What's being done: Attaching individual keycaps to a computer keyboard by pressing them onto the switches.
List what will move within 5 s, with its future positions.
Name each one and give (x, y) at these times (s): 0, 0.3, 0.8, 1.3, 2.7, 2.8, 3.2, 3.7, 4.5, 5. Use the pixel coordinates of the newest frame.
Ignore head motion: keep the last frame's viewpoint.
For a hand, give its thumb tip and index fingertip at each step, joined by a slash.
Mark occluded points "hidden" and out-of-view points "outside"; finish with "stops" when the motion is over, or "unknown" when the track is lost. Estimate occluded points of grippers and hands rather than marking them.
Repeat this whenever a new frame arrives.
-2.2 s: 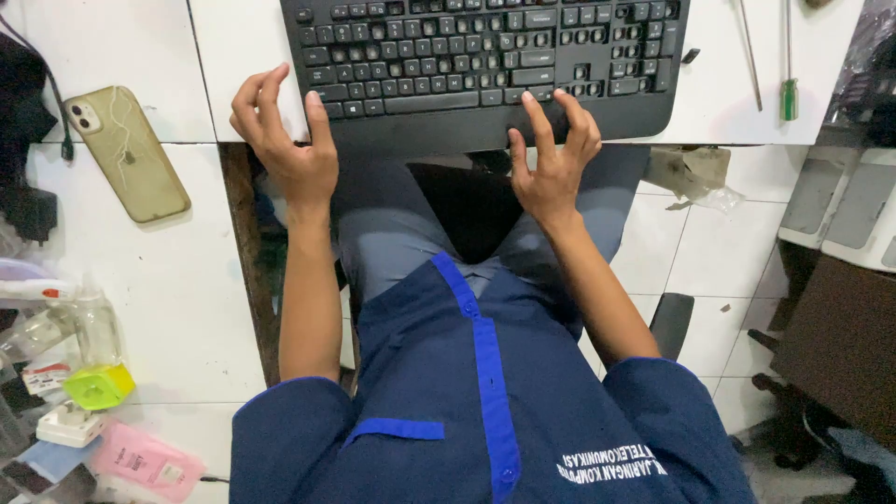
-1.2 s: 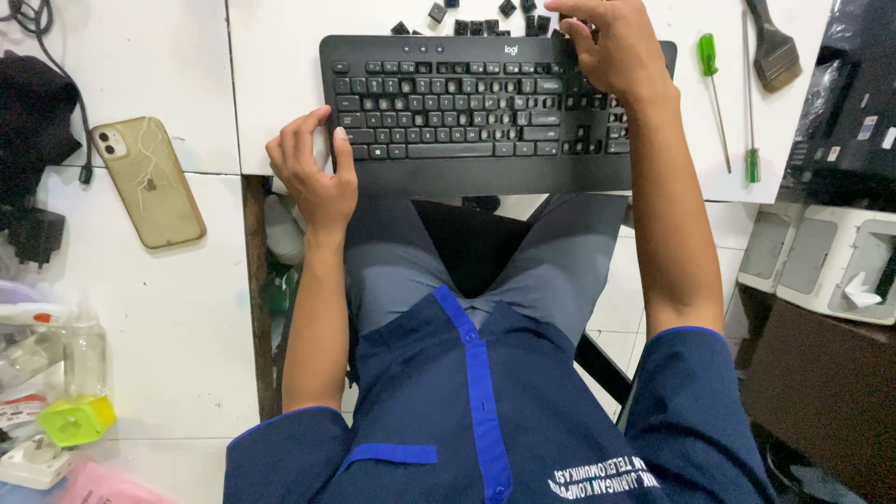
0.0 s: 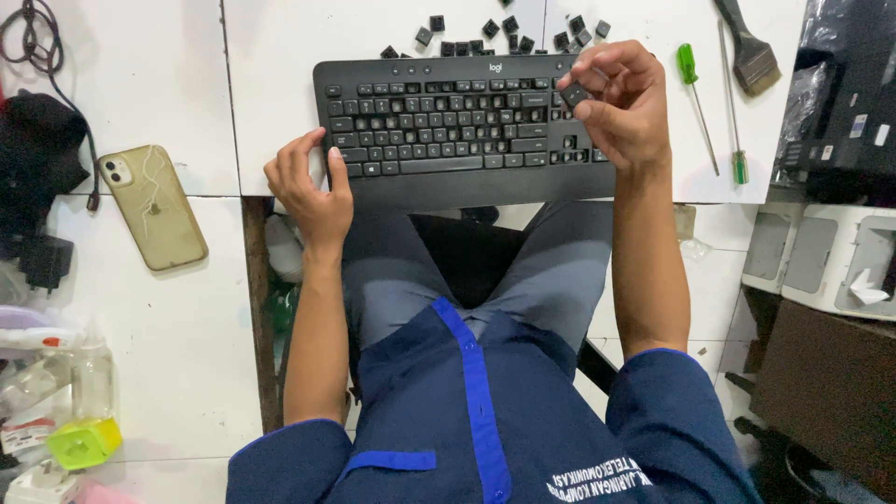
black keycap: (574, 95) (568, 127) (497, 173) (445, 208) (469, 101) (469, 101) hidden hidden hidden hidden
left hand: (331, 151)/(324, 134) (329, 151)/(322, 135) (446, 212)/(441, 192) (441, 207)/(437, 193) (407, 191)/(410, 183) stops
right hand: (577, 111)/(597, 63) (575, 142)/(593, 103) (451, 223)/(445, 194) (442, 217)/(441, 196) (470, 100)/(469, 100) (470, 101)/(472, 103) (476, 103)/(469, 106) (477, 120)/(471, 111) (462, 111)/(463, 101) (477, 114)/(479, 90)

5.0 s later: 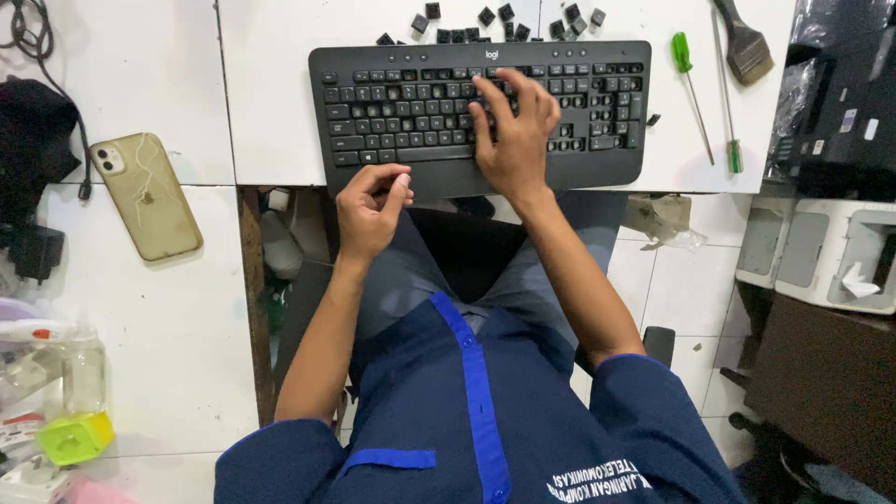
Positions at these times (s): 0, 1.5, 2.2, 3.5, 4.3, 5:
black keycap: hidden (428, 188) (429, 196) (432, 200) (560, 109) (556, 104)
left hand: (404, 178)/(409, 171) (430, 196)/(422, 175) (432, 203)/(427, 184) (436, 207)/(439, 182) stops
right hand: (476, 103)/(478, 78) (431, 198)/(427, 177) (434, 205)/(431, 185) (442, 213)/(433, 199) (558, 116)/(558, 98) (571, 110)/(555, 103)

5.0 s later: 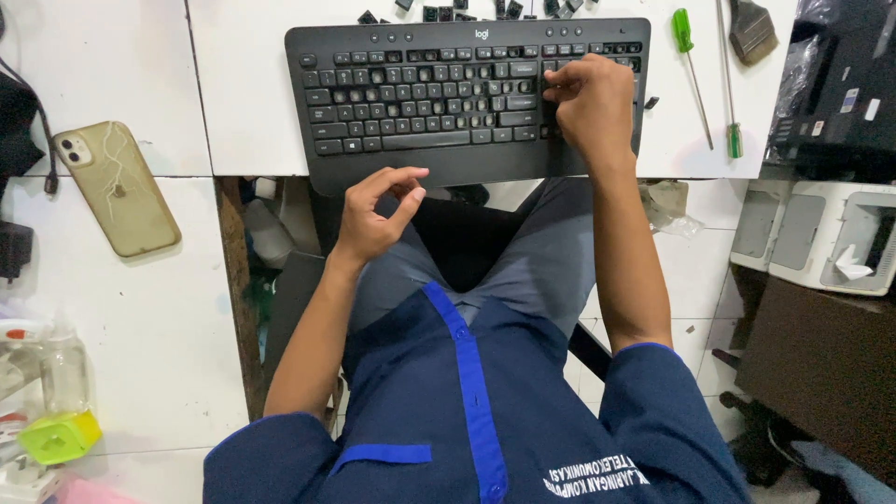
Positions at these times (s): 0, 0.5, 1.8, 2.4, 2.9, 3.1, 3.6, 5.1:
black keycap: hidden hidden outside (538, 122) (435, 184) (429, 192) (430, 192) (445, 186)
right hand: (564, 91)/(547, 84) (545, 124)/(548, 83) outside (546, 134)/(538, 95) (437, 199)/(441, 175) (426, 203)/(428, 183) (428, 201)/(428, 181) (448, 194)/(444, 176)

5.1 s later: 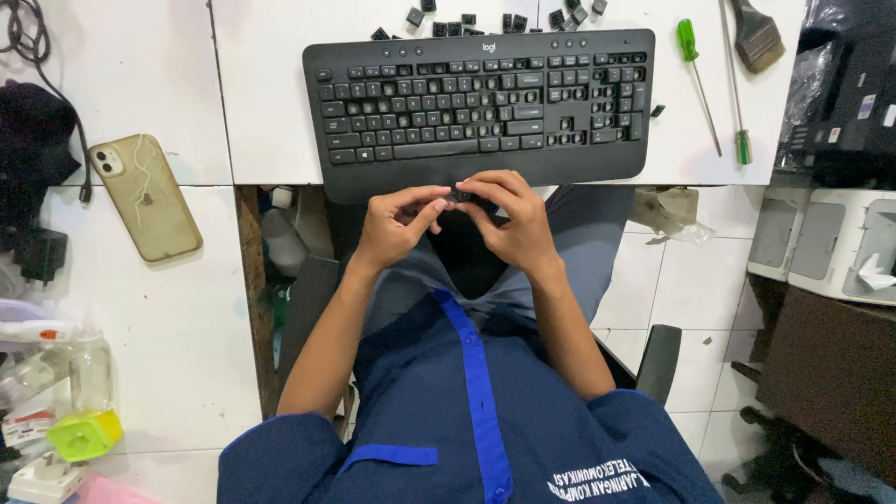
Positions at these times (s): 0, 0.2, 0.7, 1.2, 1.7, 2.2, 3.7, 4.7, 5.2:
black keycap: (458, 195) (454, 197) (577, 144) (567, 126) (569, 125) hidden (568, 127) stops
left hand: (442, 204)/(450, 189) (443, 203)/(450, 189) (426, 186)/(441, 181) (424, 184)/(440, 180) (427, 189)/(442, 182) (426, 188)/(442, 182) (436, 197)/(445, 186) stops
right hand: (461, 203)/(458, 185) (457, 206)/(454, 187) (569, 148)/(577, 132) (562, 129)/(566, 116) (569, 116)/(567, 126) (567, 117)/(567, 125) unknown

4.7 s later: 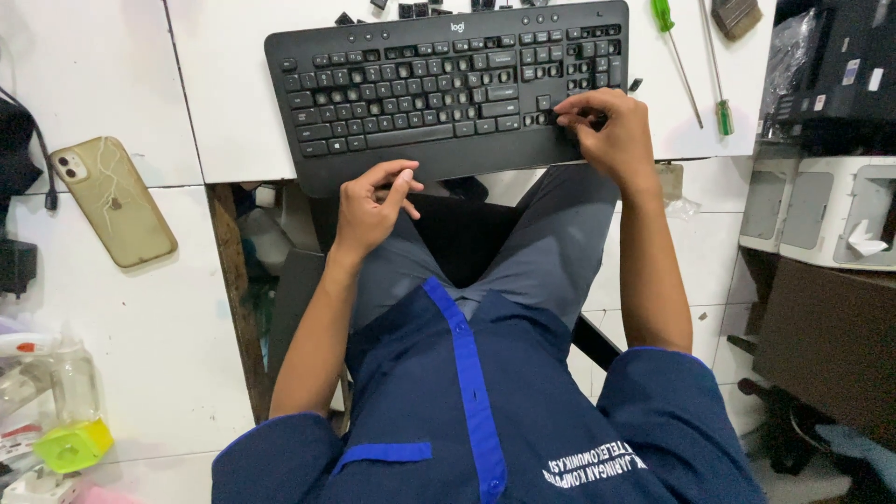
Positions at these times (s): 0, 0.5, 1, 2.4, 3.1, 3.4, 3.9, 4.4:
black keycap: hidden hidden hidden hidden outside (554, 1) (497, 152) (445, 230)
left hand: (410, 177)/(417, 167) (409, 176)/(418, 168) (409, 178)/(418, 167) (409, 175)/(417, 168) (411, 178)/(419, 171) (411, 179)/(419, 172) (409, 182)/(420, 173) (438, 225)/(446, 214)
right hand: (566, 118)/(556, 112) (581, 110)/(557, 108) (563, 121)/(551, 107) (581, 121)/(557, 122) outside (546, 11)/outside (482, 157)/(507, 135) (435, 234)/(450, 221)

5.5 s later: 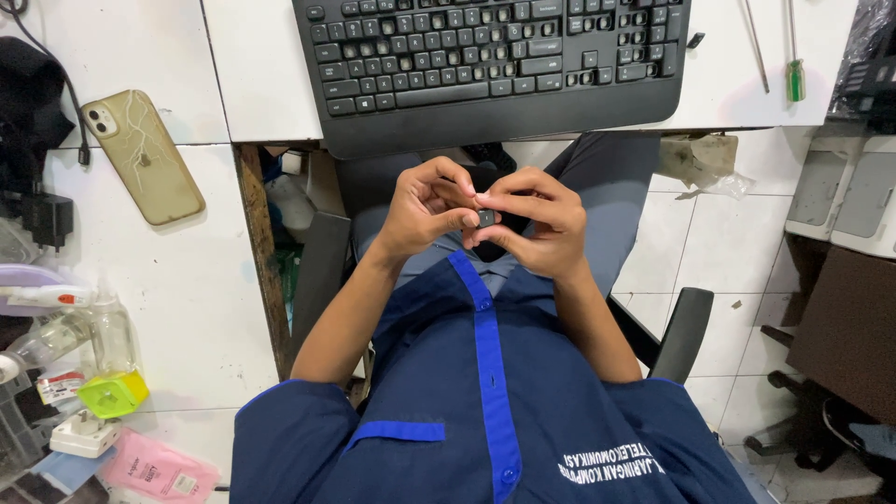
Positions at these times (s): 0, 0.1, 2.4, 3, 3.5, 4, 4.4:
black keycap: hidden hidden hidden outside (501, 163) (494, 171) hidden
left hand: (478, 219)/(472, 193) (478, 221)/(474, 190) (455, 146)/(468, 152) (456, 151)/(471, 155) (489, 180)/(490, 156) (486, 174)/(488, 156) (460, 146)/(459, 128)

